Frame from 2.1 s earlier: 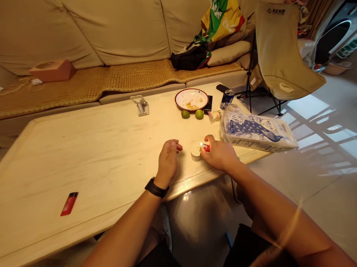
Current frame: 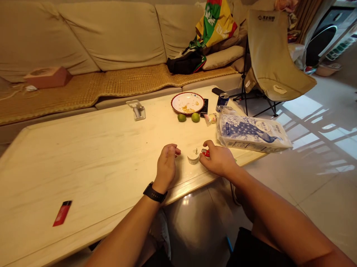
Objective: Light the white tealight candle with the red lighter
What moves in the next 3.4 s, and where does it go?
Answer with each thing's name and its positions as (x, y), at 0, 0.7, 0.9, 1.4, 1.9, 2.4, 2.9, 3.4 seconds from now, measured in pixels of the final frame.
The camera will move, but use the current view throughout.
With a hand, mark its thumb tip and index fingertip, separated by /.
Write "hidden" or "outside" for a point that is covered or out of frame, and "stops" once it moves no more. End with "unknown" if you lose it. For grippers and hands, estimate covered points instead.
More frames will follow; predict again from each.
left hand: (172, 148)/(177, 147) (174, 148)/(179, 147) (177, 149)/(179, 150) (182, 168)/(179, 169) stops
right hand: (202, 154)/(206, 146) (199, 152)/(202, 143) (199, 153)/(202, 143) (202, 157)/(208, 146) (205, 161)/(210, 150) (202, 162)/(209, 151) (201, 153)/(205, 144) (202, 153)/(206, 144)

